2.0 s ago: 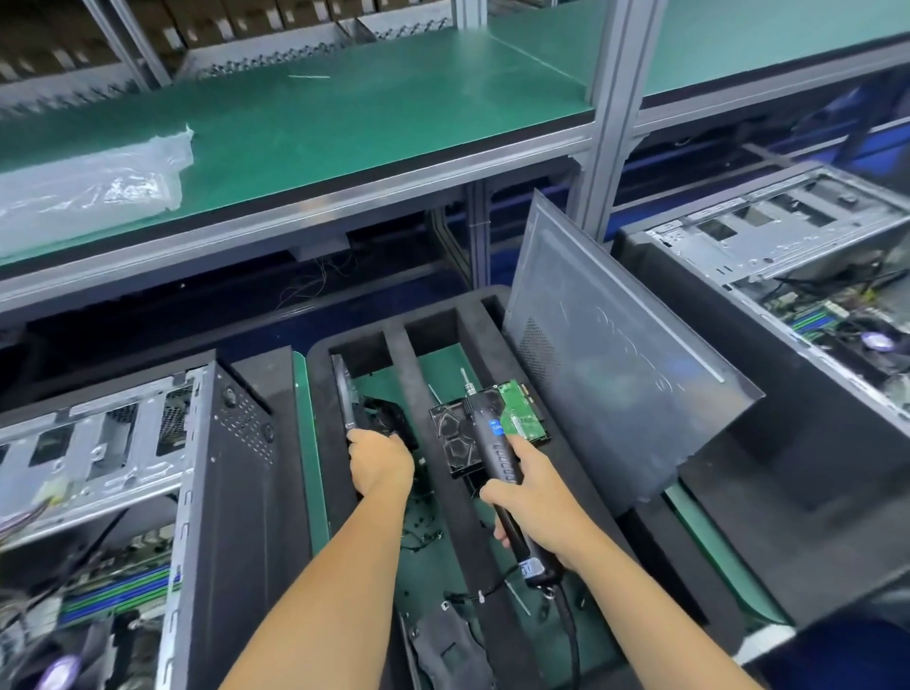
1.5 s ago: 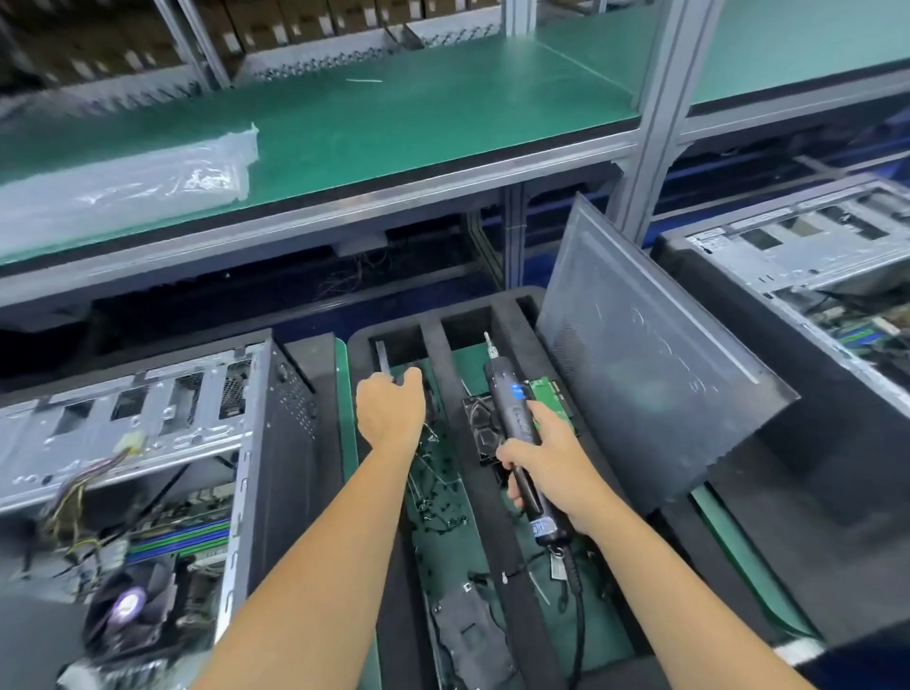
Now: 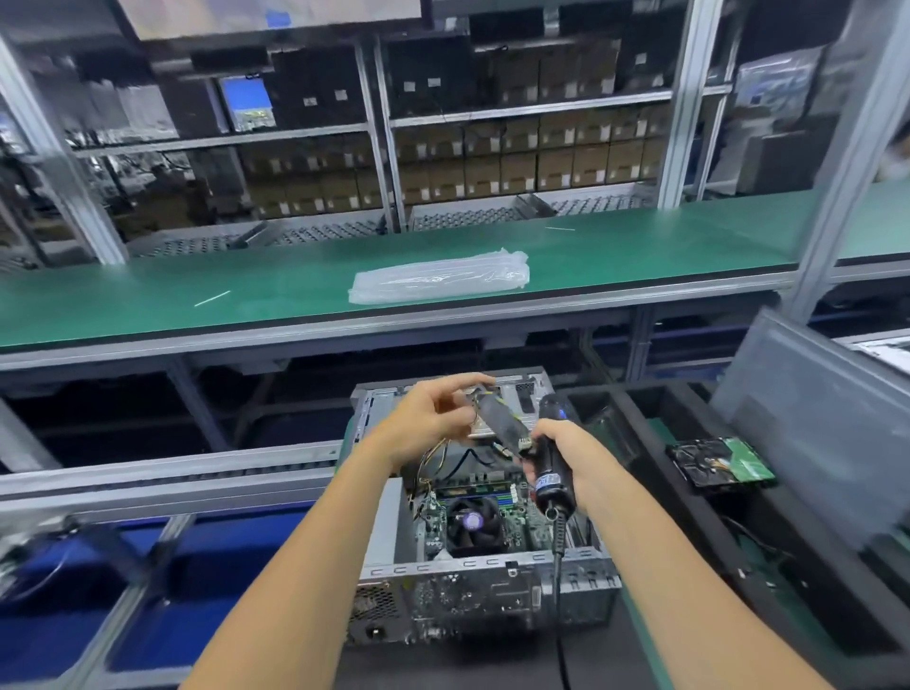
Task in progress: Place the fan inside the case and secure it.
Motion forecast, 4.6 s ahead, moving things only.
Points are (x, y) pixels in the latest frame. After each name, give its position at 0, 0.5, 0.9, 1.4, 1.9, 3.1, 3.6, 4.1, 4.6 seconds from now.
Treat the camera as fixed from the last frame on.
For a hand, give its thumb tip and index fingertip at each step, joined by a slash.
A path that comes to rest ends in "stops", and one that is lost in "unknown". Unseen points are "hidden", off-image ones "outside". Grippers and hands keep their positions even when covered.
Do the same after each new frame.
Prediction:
black corded electric screwdriver: (552, 458) (581, 445) (544, 485) (533, 493) (545, 492) (760, 505) (783, 523) (766, 517) (750, 506)
black case fan: (496, 418) (456, 491) (449, 539) (442, 548) (451, 545) (455, 555) stops
left hand: (471, 413)/(493, 384) (488, 462)/(476, 454) (491, 535)/(469, 523) (483, 533)/(460, 550) (474, 521)/(464, 533) (677, 454)/(677, 466) (659, 500)/(664, 506) (651, 509)/(653, 515) (641, 490)/(643, 491)
right hand: (526, 439)/(528, 444) (545, 434)/(555, 434) (513, 485)/(520, 483) (504, 494)/(515, 489) (516, 493)/(524, 487) (729, 495)/(739, 490) (750, 507)/(755, 504) (733, 505)/(739, 502) (724, 498)/(730, 495)

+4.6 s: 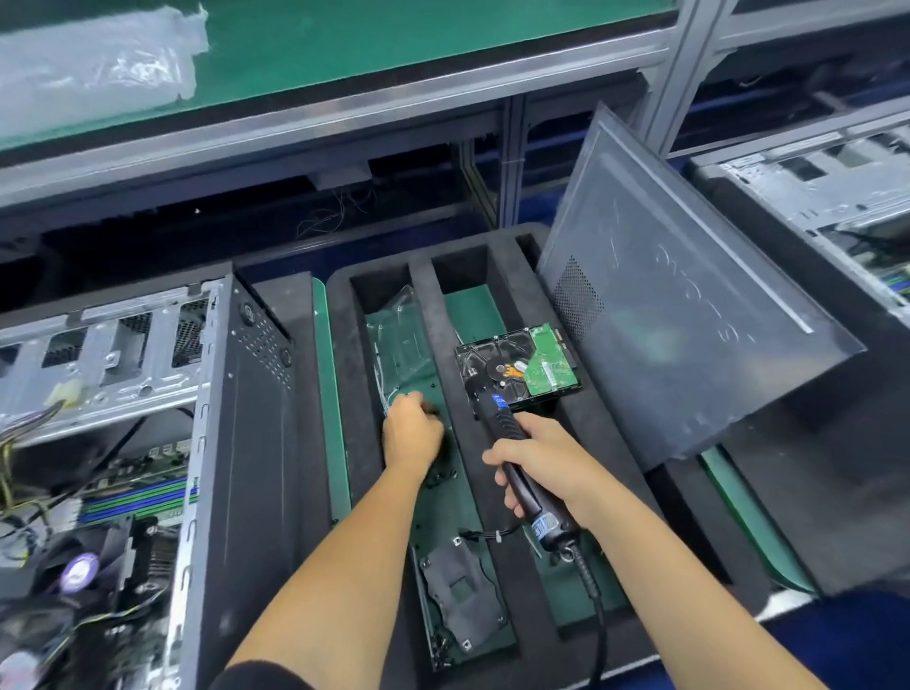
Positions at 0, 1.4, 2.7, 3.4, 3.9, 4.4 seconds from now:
black corded electric screwdriver: (518, 462) (220, 563) outside outside outside outside
black case fan: (28, 654) hidden hidden outside outside outside
left hand: (424, 415)/(429, 413) (154, 288)/(138, 324) outside (8, 648)/(50, 621) outside outside
right hand: (485, 456)/(496, 448) (147, 626)/(164, 520) outside outside outside outside

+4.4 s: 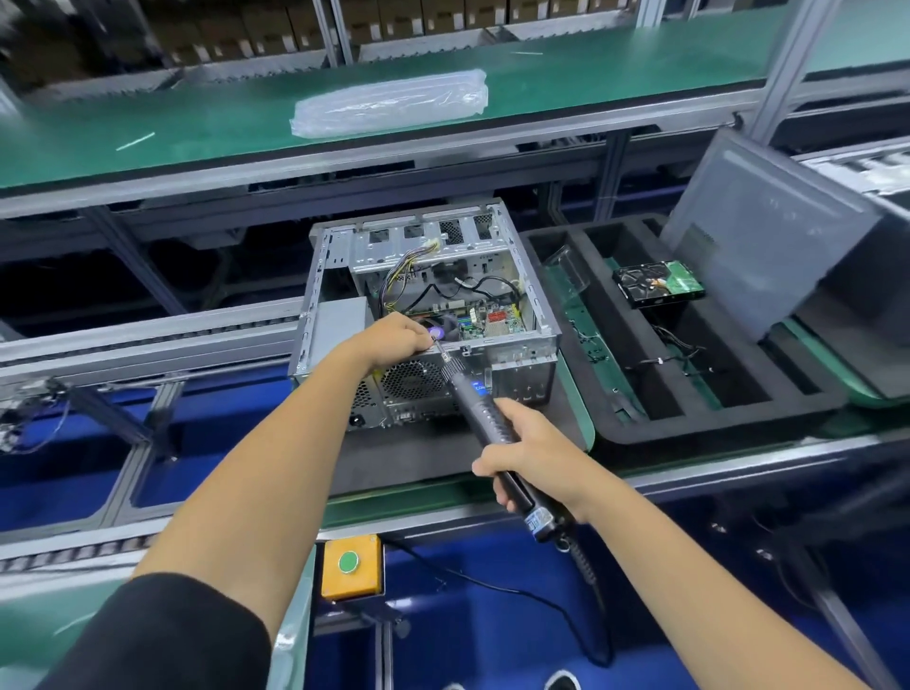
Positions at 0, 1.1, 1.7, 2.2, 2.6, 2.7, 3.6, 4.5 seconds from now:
black corded electric screwdriver: (500, 447) (479, 472) (481, 468) (476, 472) (472, 472) (472, 471) (452, 473) (545, 346)
left hand: (424, 345)/(412, 353) (422, 338)/(409, 348) (424, 330)/(412, 350) (423, 333)/(413, 350) (426, 335)/(439, 348) (426, 336)/(444, 344) (429, 340)/(408, 361) (481, 274)/(471, 295)
right hand: (471, 463)/(468, 421) (446, 486)/(456, 456) (448, 479)/(464, 456) (440, 480)/(454, 456) (434, 481)/(452, 452) (434, 480)/(452, 452) (410, 474)/(439, 448) (505, 351)/(518, 333)

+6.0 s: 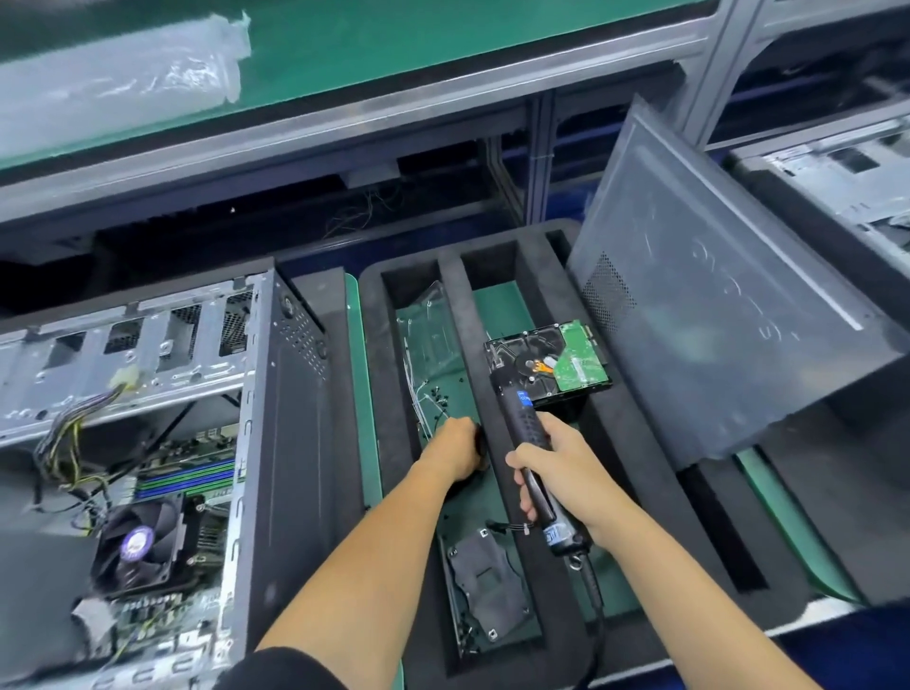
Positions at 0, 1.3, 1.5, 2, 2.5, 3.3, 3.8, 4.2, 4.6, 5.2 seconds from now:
black corded electric screwdriver: (540, 462) (543, 478) (540, 476) (537, 475) (538, 478) (506, 464) (496, 462) (506, 463) stops
dark gray plastic backplate: (488, 582) (488, 582) (488, 582) (488, 582) (488, 582) (488, 582) (494, 598) (478, 551) (458, 482) (450, 466)
left hand: (475, 451)/(472, 449) (452, 454)/(455, 441) (453, 445)/(451, 445) (437, 408)/(446, 402) (467, 449)/(472, 446) (472, 502)/(475, 498) (486, 529)/(487, 508) (476, 494)/(477, 485) (445, 425)/(447, 405) (464, 523)/(469, 494)
right hand: (507, 459)/(505, 441) (513, 477)/(514, 461) (508, 473)/(511, 460) (505, 473)/(508, 461) (505, 474)/(510, 461) (477, 469)/(487, 453) (472, 468)/(482, 454) (481, 465)/(488, 455) stops

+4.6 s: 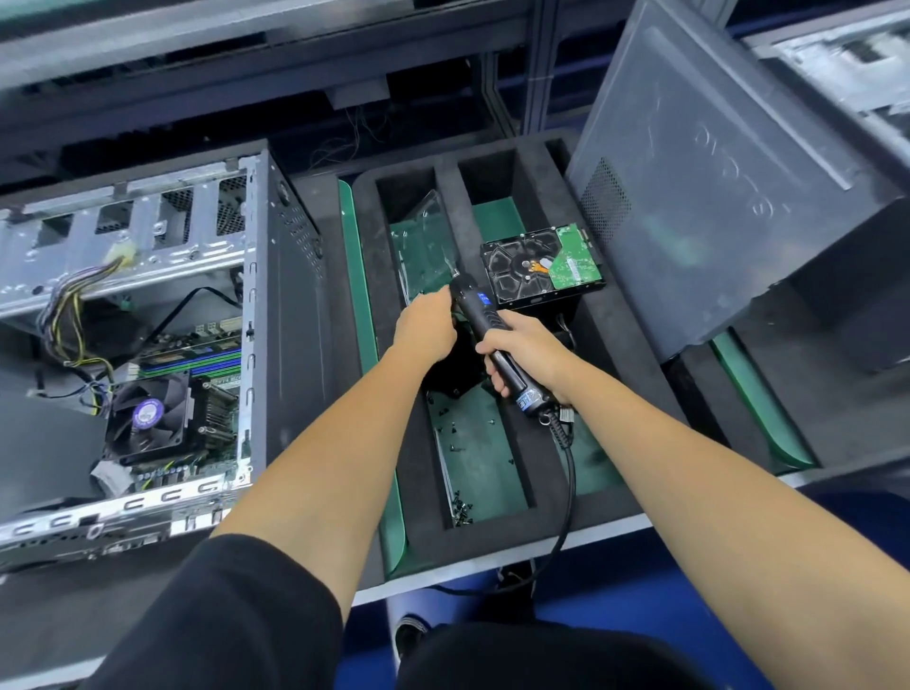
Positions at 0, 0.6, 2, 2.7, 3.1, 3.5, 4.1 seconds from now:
dark gray plastic backplate: (455, 367) (448, 351) (462, 358) (460, 426) stops
left hand: (441, 322)/(444, 305) (458, 414)/(464, 392) (453, 338)/(437, 307) (464, 385)/(453, 374) (428, 347)/(432, 334) (432, 345)/(443, 344) (449, 346)/(450, 337)

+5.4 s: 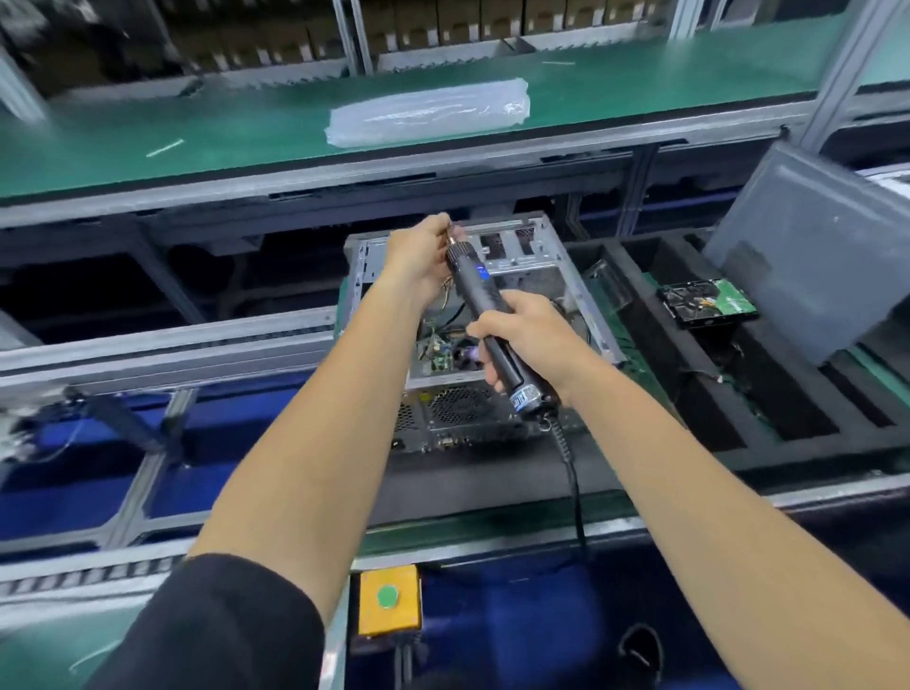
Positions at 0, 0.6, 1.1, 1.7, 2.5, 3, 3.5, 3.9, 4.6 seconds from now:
black corded electric screwdriver: (496, 327) (514, 458) (496, 542) (481, 525) (461, 523) (565, 382) (720, 299) (714, 320) (695, 335)
left hand: (448, 221)/(448, 225) (458, 321)/(459, 331) (396, 340)/(411, 358) (419, 369)/(431, 374) (421, 370)/(420, 391) (481, 240)/(493, 276) (666, 220)/(666, 247) (637, 277)/(643, 285) (619, 333)/(622, 335)
right hand: (470, 328)/(477, 322) (482, 460)/(494, 445) (444, 562)/(460, 505) (438, 544)/(459, 473) (417, 534)/(441, 500) (520, 392)/(536, 363) (687, 295)/(701, 291) (694, 314)/(691, 296) (683, 335)/(676, 330)

